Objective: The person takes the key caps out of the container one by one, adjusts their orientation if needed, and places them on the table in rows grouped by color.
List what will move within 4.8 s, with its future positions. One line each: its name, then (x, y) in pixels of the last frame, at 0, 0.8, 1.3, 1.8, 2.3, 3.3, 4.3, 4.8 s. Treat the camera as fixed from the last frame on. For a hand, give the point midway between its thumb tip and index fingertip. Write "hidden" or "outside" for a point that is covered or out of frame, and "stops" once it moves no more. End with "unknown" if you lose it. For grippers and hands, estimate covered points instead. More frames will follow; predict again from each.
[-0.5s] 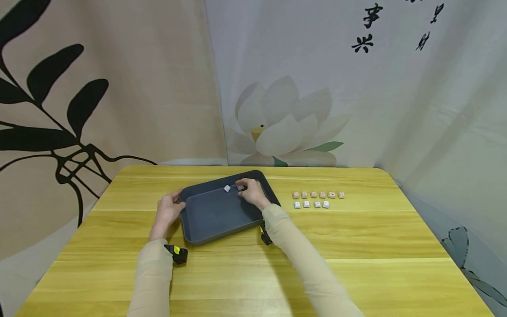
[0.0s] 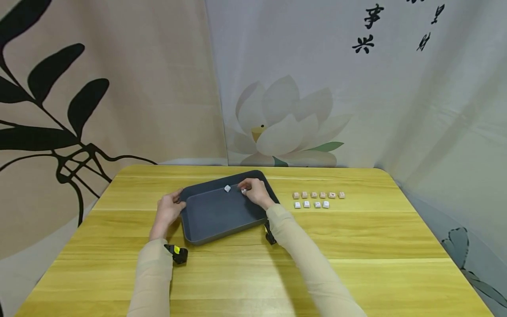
white key cap: (244, 191) (249, 186) (257, 187) (275, 190) (306, 191) (333, 202) stops
right hand: (236, 189) (241, 187) (251, 187) (269, 190) (300, 190) (328, 201) (325, 193) (266, 173)

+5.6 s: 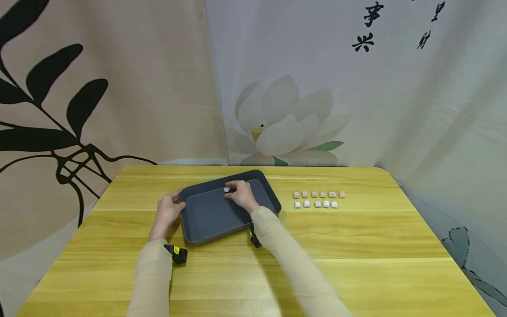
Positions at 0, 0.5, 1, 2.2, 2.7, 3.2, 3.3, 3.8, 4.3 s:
white key cap: (227, 189) (223, 194) (227, 193) (264, 188) (305, 193) (334, 199) (337, 200) (345, 206) hidden
right hand: (221, 189) (217, 192) (221, 192) (256, 188) (296, 192) (327, 197) (330, 198) (339, 204) unknown

